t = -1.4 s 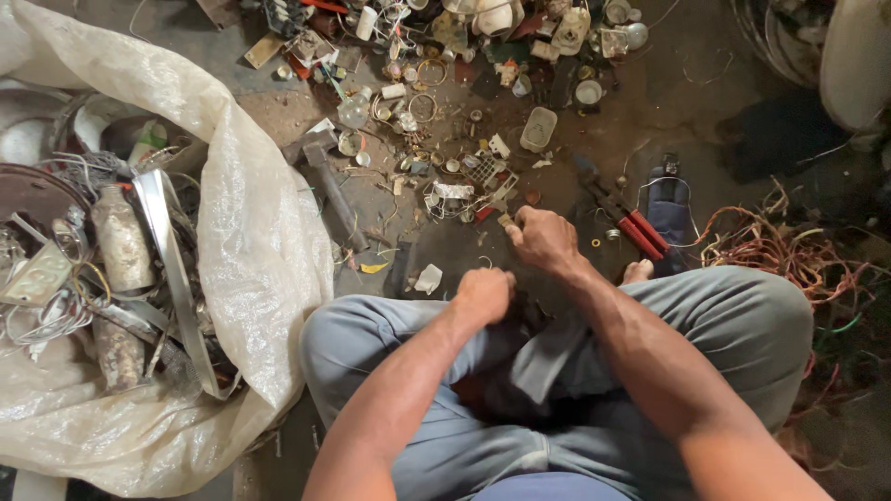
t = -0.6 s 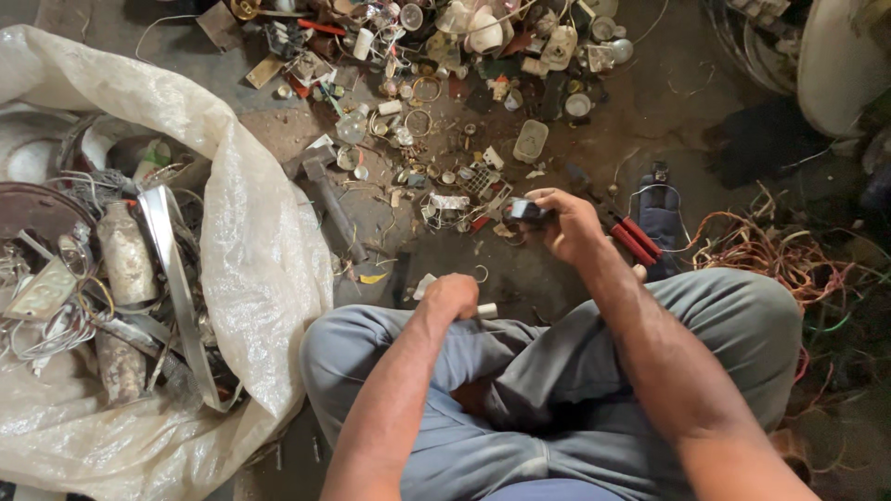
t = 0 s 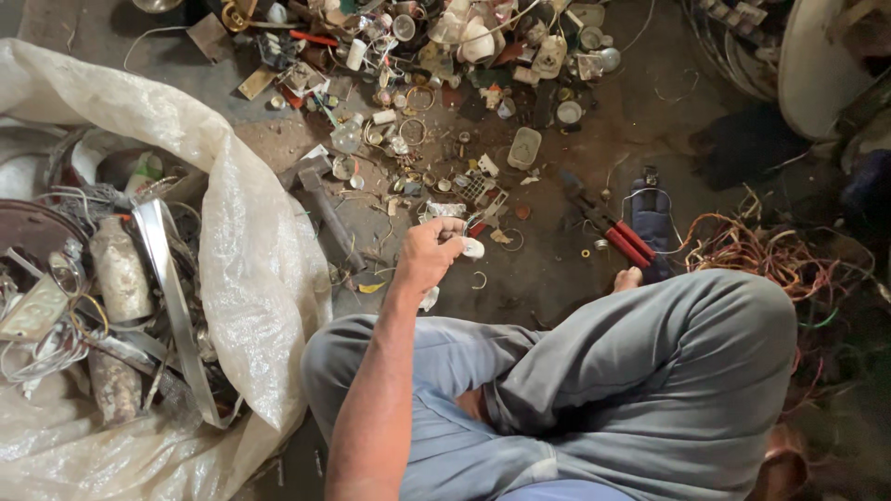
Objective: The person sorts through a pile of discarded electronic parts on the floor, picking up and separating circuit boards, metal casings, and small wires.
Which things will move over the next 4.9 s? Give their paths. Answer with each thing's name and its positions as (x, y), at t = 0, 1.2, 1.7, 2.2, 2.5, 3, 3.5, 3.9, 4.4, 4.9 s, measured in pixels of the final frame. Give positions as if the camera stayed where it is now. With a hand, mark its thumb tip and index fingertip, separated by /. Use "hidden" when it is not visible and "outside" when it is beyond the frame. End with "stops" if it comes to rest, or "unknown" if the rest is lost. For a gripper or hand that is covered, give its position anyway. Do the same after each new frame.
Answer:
white part with wire loops: (444, 212) (445, 234) hidden hidden hidden hidden hidden hidden hidden hidden
handful of small metal caps: hidden hidden hidden hidden (376, 220) (359, 209) (364, 202) (368, 196) (339, 214) (335, 213)
left hand: (463, 239)/(463, 228) (262, 410)/(264, 404) (359, 214)/(355, 208) (404, 220)/(397, 210) (355, 196)/(367, 194) (365, 199)/(365, 198) (373, 192)/(376, 193) (378, 186)/(383, 187) (325, 188)/(322, 185) (308, 191)/(305, 188)
right hand: (805, 402)/(814, 382) (464, 252)/(463, 247) (458, 212)/(455, 202) (452, 178)/(449, 171) (420, 181)/(425, 177) (427, 183)/(434, 181) (416, 175)/(421, 172) (457, 132)/(451, 130) (399, 155)/(403, 159) (343, 184)/(357, 178)

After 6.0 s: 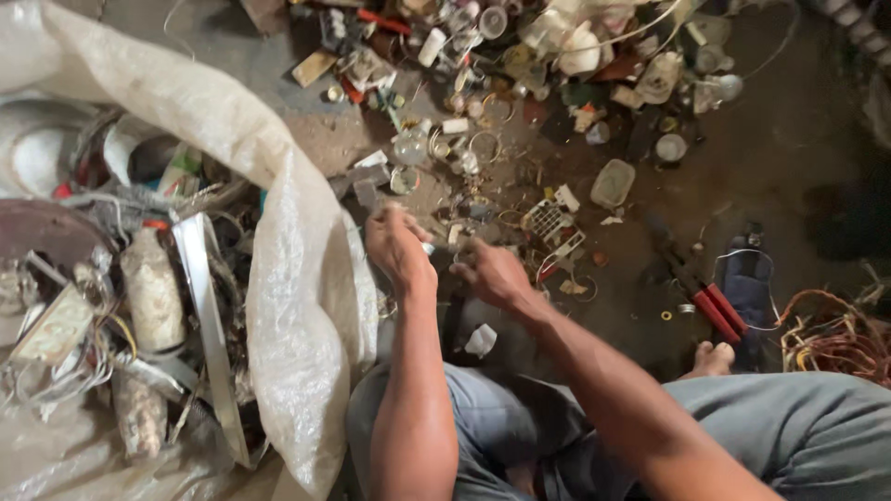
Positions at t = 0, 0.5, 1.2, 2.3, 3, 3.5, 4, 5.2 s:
handful of small metal caps: (422, 244) (538, 282) hidden hidden hidden hidden hidden hidden
handful of small capacitors and scraps: hidden hidden hidden hidden (533, 254) (432, 236) (454, 230) (466, 233)
left hand: (390, 209)/(394, 211) (492, 239)/(515, 234) (547, 273)/(526, 271) (508, 242)/(506, 257) (539, 269)/(531, 237) (447, 227)/(442, 220) (467, 225)/(462, 220) (467, 219)/(471, 222)
right hand: (459, 267)/(471, 258) (556, 254)/(536, 255) outside (558, 264)/(559, 244) (568, 248)/(566, 239) (555, 248)/(556, 241) (528, 240)/(525, 236) (642, 489)/(640, 448)

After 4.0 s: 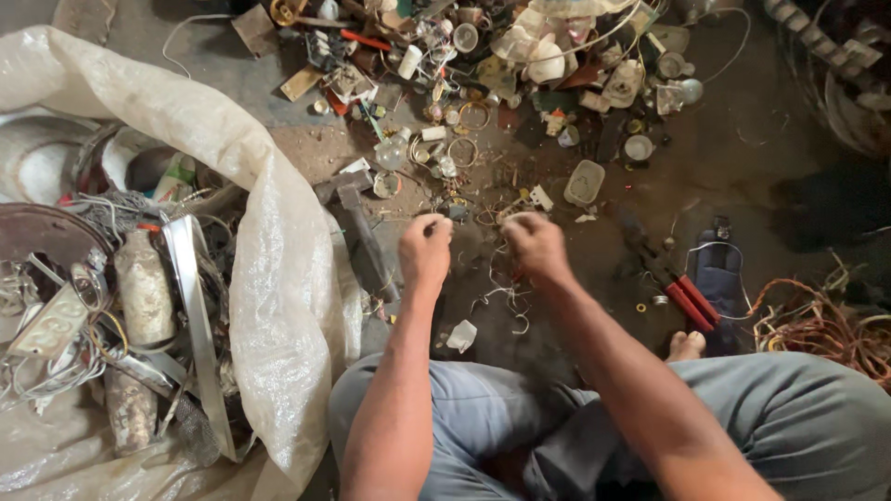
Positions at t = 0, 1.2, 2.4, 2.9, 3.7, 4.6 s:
handful of small capacitors and scraps: (433, 227) (444, 229) (443, 239) (459, 251) (459, 234) (435, 224)
left hand: (445, 222)/(440, 218) (444, 216)/(448, 219) (444, 214)/(450, 223) (453, 211)/(474, 221) (452, 208)/(458, 219) (410, 193)/(411, 192)
right hand: (506, 237)/(504, 234) (582, 444)/(578, 403) (786, 149)/(786, 148) (517, 263)/(523, 217) (504, 235)/(508, 232) (441, 184)/(442, 168)

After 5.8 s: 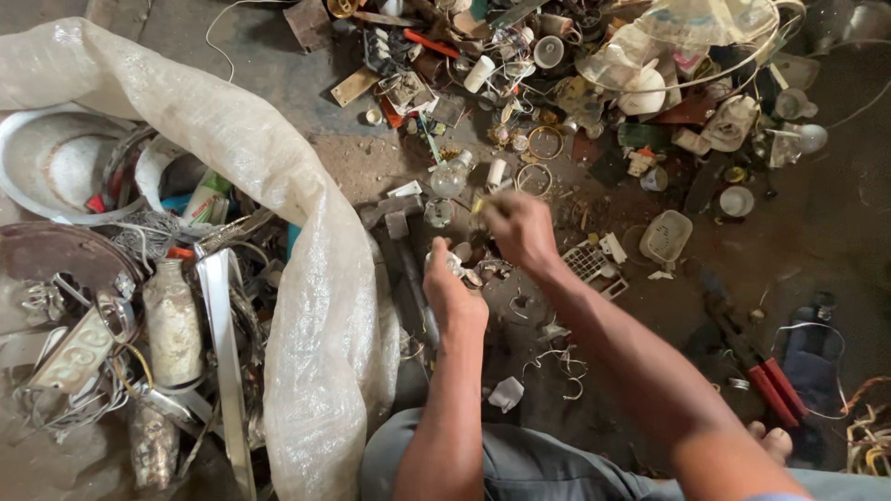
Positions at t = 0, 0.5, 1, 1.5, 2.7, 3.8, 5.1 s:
handful of small capacitors and scraps: (459, 269) (469, 259) (487, 274) (583, 328) hidden hidden hidden
left hand: (443, 238)/(450, 242) (461, 241)/(459, 232) (487, 247)/(485, 237) (578, 288)/(588, 304) (595, 346)/(595, 353) (582, 310)/(585, 304) (360, 372)/(365, 353)
right hand: (488, 206)/(484, 207) (512, 146)/(525, 139) (563, 256)/(565, 237) (598, 461)/(596, 443) (722, 336)/(722, 334) outside (673, 319)/(666, 290)

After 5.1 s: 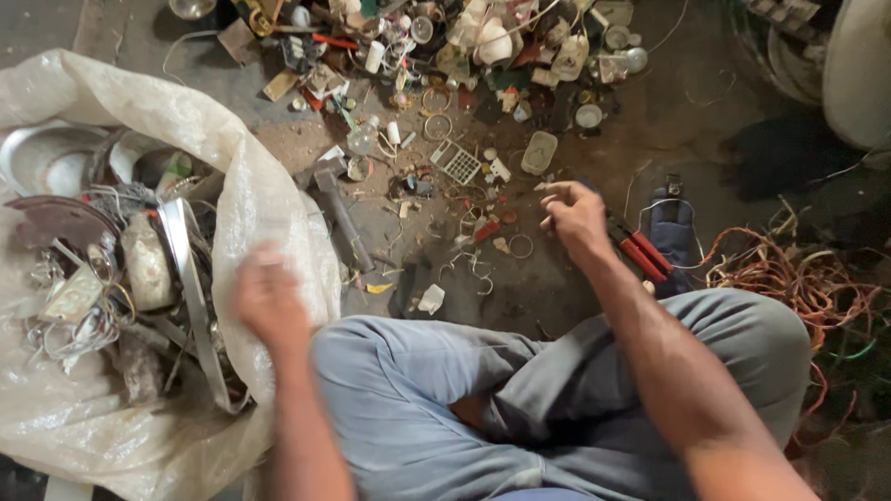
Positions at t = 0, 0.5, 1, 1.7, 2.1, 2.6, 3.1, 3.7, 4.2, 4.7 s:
white keypad grid: (455, 161) (455, 161) (455, 161) (455, 161) (455, 161) (455, 161) (455, 161) (455, 161) (455, 161) (332, 129)
small rectangular plastic tray: (539, 152) (539, 152) (539, 152) (539, 152) (539, 152) (539, 152) (539, 152) (539, 152) (398, 220) (388, 276)
bunch of short white wires: (468, 264) (468, 264) (458, 254) (450, 266) (457, 268) (465, 270) (503, 216) hidden hidden hidden
thin dark bangle: (519, 246) (501, 257) hidden hidden hidden hidden hidden hidden (512, 164) (512, 164)
left hand: (269, 255)/(275, 247) (245, 281)/(241, 262) (449, 255)/(458, 252) (404, 238)/(446, 237) (420, 240)/(453, 242) (407, 204)/(420, 207) (409, 210)/(421, 213) (418, 209)/(429, 215) (411, 217)/(407, 210) (407, 219)/(397, 222)
right hand: (551, 211)/(542, 190) (515, 239)/(517, 237) (470, 247)/(465, 244) (463, 251)/(457, 250) (452, 285)/(451, 261) (470, 288)/(477, 255) (533, 243)/(542, 222) (615, 148)/(617, 127) (452, 218)/(452, 198) (455, 197)/(453, 193)

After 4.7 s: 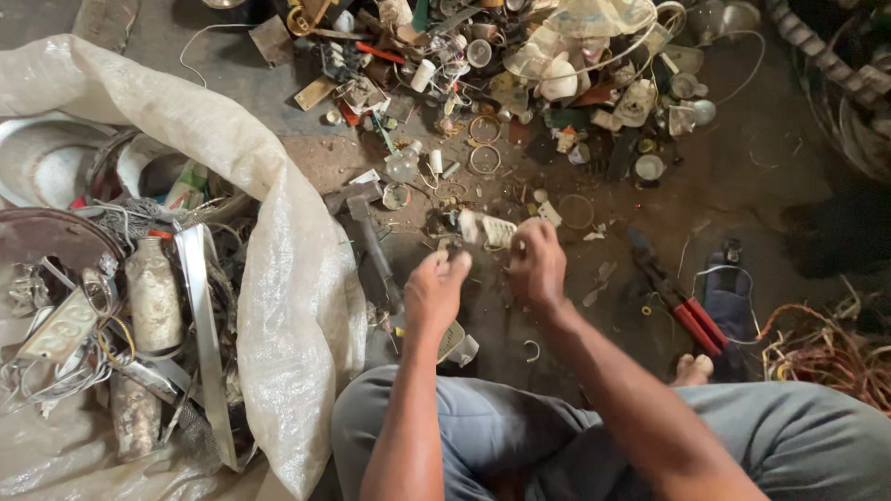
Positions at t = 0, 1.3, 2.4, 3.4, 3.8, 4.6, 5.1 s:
white keypad grid: (489, 230) (447, 256) (457, 259) (468, 256) stops
thin metal bangle: (484, 159) (484, 159) (449, 277) (459, 265) (455, 264) (452, 263) (458, 259)
thin golden bangle: (484, 129) (484, 129) (487, 183) (459, 258) stops
thin dark bangle: (575, 212) (575, 212) (575, 212) (554, 191) (546, 183) (449, 259) (454, 257)
small metal part with yellow wires: hidden hidden hidden (448, 124) (448, 124) (482, 164) (505, 189)
left hand: (465, 264)/(449, 262) (411, 244)/(415, 238) (419, 249)/(428, 244) (444, 250)/(452, 238) (425, 241)/(446, 237) (427, 246)/(437, 235) (432, 241)/(443, 230)
right hand: (517, 243)/(517, 240) (459, 191)/(462, 178) (499, 177)/(497, 175) (546, 186)/(532, 170) (559, 182)/(560, 173) (454, 147)/(440, 120) (521, 198)/(512, 182)

